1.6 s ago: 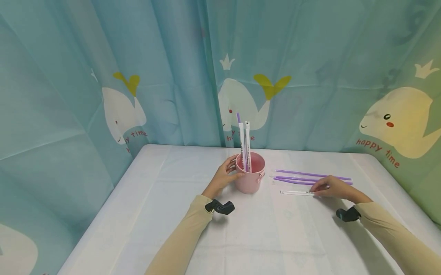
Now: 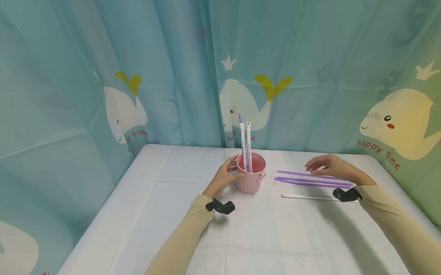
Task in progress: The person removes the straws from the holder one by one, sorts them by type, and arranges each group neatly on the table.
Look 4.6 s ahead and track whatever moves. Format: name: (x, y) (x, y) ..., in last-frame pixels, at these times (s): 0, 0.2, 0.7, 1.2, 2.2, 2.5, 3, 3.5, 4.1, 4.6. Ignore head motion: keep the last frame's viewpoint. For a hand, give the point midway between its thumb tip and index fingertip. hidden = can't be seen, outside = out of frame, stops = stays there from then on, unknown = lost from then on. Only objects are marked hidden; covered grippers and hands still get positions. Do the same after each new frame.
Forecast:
white wrapped straw with dark logo: (249, 147) (249, 147) (249, 147) (249, 147) (252, 146) (255, 143) (262, 133) (277, 123) (304, 127) (318, 150)
right hand: (308, 172) (301, 156) (276, 139) (255, 143) (250, 151) (252, 145) (260, 131) (275, 121) (298, 127) (315, 148)

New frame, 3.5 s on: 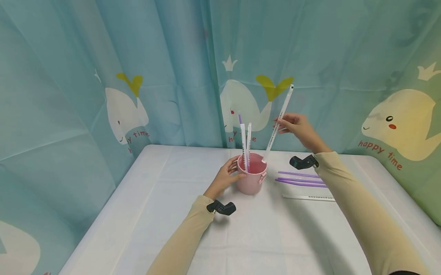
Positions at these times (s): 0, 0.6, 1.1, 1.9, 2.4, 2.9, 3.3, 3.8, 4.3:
white wrapped straw with dark logo: (278, 124) (305, 127) (320, 151) (327, 178) (322, 194) (318, 201) (319, 205) (312, 206) (312, 206)
right hand: (276, 121) (299, 128) (316, 149) (322, 178) (316, 196) (314, 203) (314, 206) (316, 199) (311, 175)

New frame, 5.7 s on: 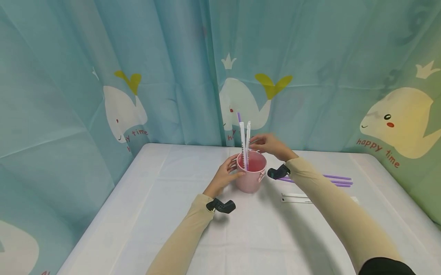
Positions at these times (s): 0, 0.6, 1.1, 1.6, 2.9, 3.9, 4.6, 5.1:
white paper-wrapped straw: (247, 145) (248, 146) (253, 141) (263, 132) (313, 146) (325, 178) (324, 199) (323, 206)
right hand: (249, 146) (247, 149) (253, 140) (264, 127) (315, 140) (322, 175) (317, 199) (317, 206)

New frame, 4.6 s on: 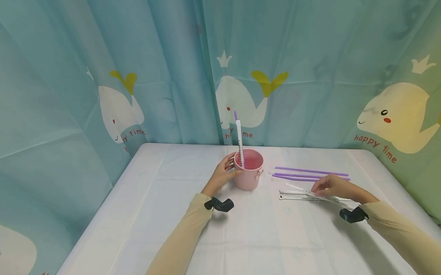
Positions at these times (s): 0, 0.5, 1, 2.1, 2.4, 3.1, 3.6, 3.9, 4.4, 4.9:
white paper-wrapped straw: (318, 196) (318, 204) (300, 201) stops
purple straw: (240, 137) (240, 137) (240, 137) (240, 137) (240, 137) (240, 137) (240, 139) (241, 140) (246, 134) (254, 124)
right hand: (315, 196) (315, 203) (316, 199) (288, 141) (270, 133) (244, 141) (241, 149) (242, 148) (245, 139) (253, 130)

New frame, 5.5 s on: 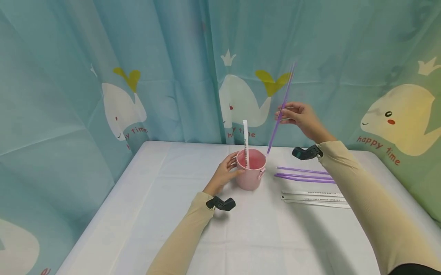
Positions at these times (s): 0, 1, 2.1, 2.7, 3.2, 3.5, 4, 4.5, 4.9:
purple straw: (282, 108) (323, 121) (315, 154) (310, 163) (308, 167) (314, 170) stops
right hand: (279, 111) (322, 122) (312, 157) (307, 166) (307, 167) (305, 164) (292, 141) (266, 136) (250, 145)

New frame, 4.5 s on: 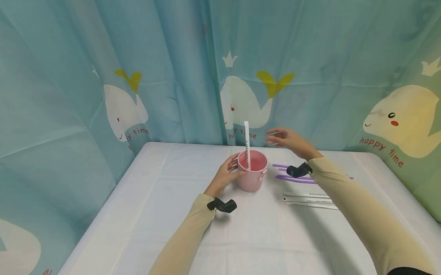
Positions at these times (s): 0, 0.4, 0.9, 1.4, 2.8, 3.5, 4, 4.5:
white paper-wrapped straw: (248, 145) (248, 145) (247, 146) (254, 138) (326, 156) (320, 185) (318, 193) (320, 198)
right hand: (267, 137) (251, 146) (246, 152) (253, 137) (323, 154) (316, 186) (314, 194) (316, 197)

